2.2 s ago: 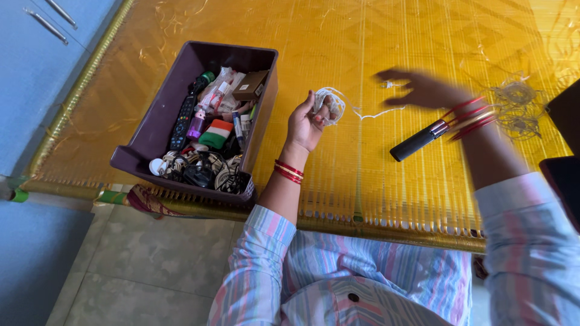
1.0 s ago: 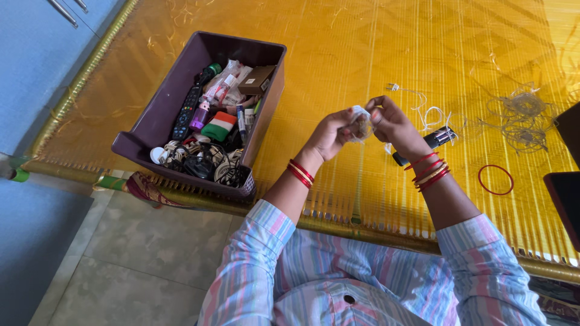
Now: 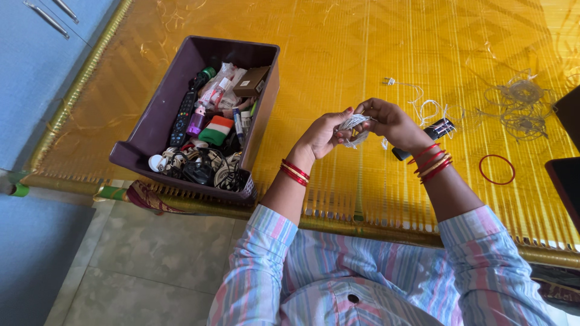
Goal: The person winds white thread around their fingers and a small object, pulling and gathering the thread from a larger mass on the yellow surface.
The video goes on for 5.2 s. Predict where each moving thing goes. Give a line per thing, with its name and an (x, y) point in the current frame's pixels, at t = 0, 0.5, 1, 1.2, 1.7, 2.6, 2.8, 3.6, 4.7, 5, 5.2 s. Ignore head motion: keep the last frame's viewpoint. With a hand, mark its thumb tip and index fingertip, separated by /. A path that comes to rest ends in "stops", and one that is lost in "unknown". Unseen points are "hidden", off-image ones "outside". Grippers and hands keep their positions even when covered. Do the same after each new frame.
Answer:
coil of thin white cord with plug: (354, 129) (353, 135) (310, 98) (322, 98) (362, 126) (365, 136) (347, 113) (357, 134) (304, 93) (357, 136) (360, 142)
left hand: (348, 107)/(356, 122) (350, 111)/(351, 127) (291, 92)/(304, 88) (314, 97)/(327, 95) (346, 109)/(362, 119) (360, 120)/(371, 132) (327, 99)/(345, 105) (356, 120)/(362, 132) (297, 91)/(307, 84) (356, 120)/(355, 141) (358, 123)/(361, 144)
right hand: (362, 124)/(355, 113) (385, 106)/(384, 102) (337, 151)/(336, 146) (338, 151)/(338, 148) (380, 105)/(382, 104) (385, 102)/(387, 101) (378, 110)/(376, 109) (379, 104)/(380, 112) (349, 163)/(346, 169) (389, 118)/(384, 122) (407, 89)/(402, 102)

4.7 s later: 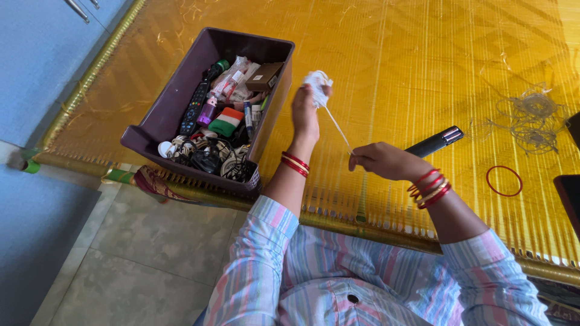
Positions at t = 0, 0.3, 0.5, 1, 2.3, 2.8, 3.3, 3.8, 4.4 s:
coil of thin white cord with plug: (317, 89) (367, 135) (370, 140) (345, 105) (336, 95) (364, 126) (368, 132) (360, 116) (362, 111)
left hand: (310, 86)/(320, 80) (367, 119)/(364, 140) (370, 121)/(370, 143) (326, 86)/(343, 97) (330, 92)/(340, 95) (365, 112)/(369, 128) (370, 127)/(376, 128) (363, 111)/(366, 113) (361, 111)/(366, 110)
right hand: (358, 160)/(354, 167) (402, 118)/(395, 122) (421, 90)/(415, 103) (359, 135)/(357, 134) (354, 142)/(359, 141) (371, 124)/(375, 117) (370, 122)/(374, 115) (375, 124)/(382, 115) (365, 130)/(376, 125)

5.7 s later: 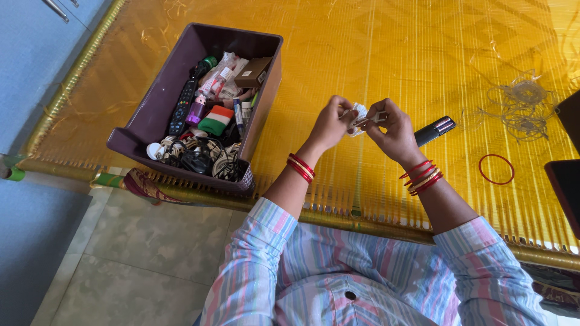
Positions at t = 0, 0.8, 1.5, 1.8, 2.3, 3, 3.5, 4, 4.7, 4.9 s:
coil of thin white cord with plug: (358, 118) (359, 134) (340, 108) (349, 111) (364, 123) stops
left hand: (357, 113)/(349, 109) (364, 119)/(370, 123) (332, 94)/(343, 93) (339, 96)/(349, 95) (360, 107)/(370, 108) (361, 106)/(371, 107) (360, 104)/(371, 103) (357, 103)/(366, 101) (363, 106)/(372, 104) (361, 106)/(370, 101)
right hand: (368, 123)/(372, 115) (390, 98)/(388, 99) (408, 94)/(409, 90) (403, 96)/(405, 87) (372, 121)/(370, 113) (372, 121)/(368, 113) (381, 112)/(377, 103) (369, 122)/(365, 115) (384, 109)/(379, 104) (371, 117)/(376, 106)

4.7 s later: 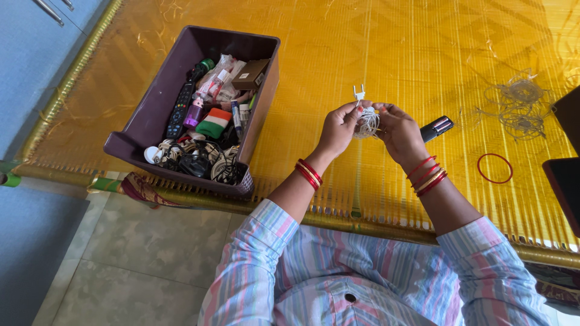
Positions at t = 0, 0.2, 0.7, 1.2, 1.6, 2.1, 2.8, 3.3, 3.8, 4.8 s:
coil of thin white cord with plug: (366, 122) (365, 120) (358, 120) (349, 116) (352, 115) (360, 126) (360, 124) stops
left hand: (361, 108)/(371, 105) (360, 108)/(368, 102) (357, 108)/(365, 106) (346, 101)/(355, 100) (351, 105)/(357, 98) (359, 114)/(367, 117) (363, 118)/(372, 114) (361, 113)/(362, 103) (361, 119)/(364, 108) (359, 117)/(366, 111)
right hand: (382, 110)/(377, 105) (370, 119)/(375, 108) (390, 104)/(396, 101) (398, 103)/(397, 100) (375, 118)/(379, 113) (394, 103)/(396, 105) (378, 112)/(380, 107) (380, 111)/(376, 113) (383, 112)/(377, 112) (376, 116)/(375, 117)

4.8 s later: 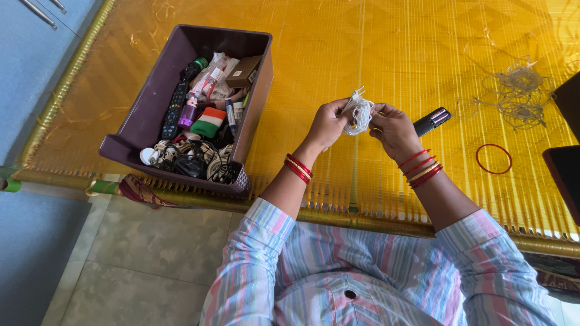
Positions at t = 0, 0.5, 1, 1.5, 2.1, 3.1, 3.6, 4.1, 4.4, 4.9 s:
coil of thin white cord with plug: (357, 116) (357, 115) (362, 115) (363, 117) (354, 123) (346, 124) (339, 133) (340, 132) (340, 136) (346, 123)
left hand: (356, 111)/(362, 105) (350, 109)/(341, 94) (359, 110)/(360, 103) (364, 116)/(361, 110) (359, 108)/(354, 108) (340, 108)/(343, 106) (344, 108)/(342, 108) (343, 138)/(344, 119) (337, 136)/(343, 123) (342, 121)/(343, 111)
right hand: (372, 109)/(371, 111) (372, 110)/(373, 110) (375, 107)/(374, 104) (375, 113)/(372, 102) (358, 116)/(361, 110) (370, 115)/(368, 112) (355, 123)/(359, 124) (357, 122)/(362, 123) (362, 118)/(364, 119) (363, 112)/(360, 112)

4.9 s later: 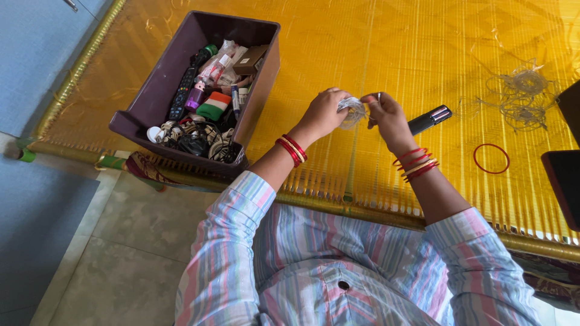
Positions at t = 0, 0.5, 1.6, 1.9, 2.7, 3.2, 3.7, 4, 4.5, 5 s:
coil of thin white cord with plug: (351, 112) (358, 105) (358, 104) (356, 105) (364, 111) (361, 111) (353, 112) (341, 126) (350, 133) (358, 128)
left hand: (347, 110)/(348, 99) (353, 100)/(350, 96) (352, 107)/(346, 100) (349, 105)/(347, 101) (351, 115)/(361, 94) (352, 104)/(350, 97) (338, 100)/(339, 108) (342, 108)/(335, 114) (355, 117)/(350, 116) (359, 122)/(354, 116)
right hand: (368, 102)/(365, 102) (364, 111)/(370, 107) (362, 108)/(367, 101) (361, 109)/(366, 103) (372, 106)/(365, 109) (363, 112)/(364, 118) (355, 120)/(359, 112) (343, 142)/(342, 130) (363, 113)/(357, 109) (367, 107)/(364, 106)

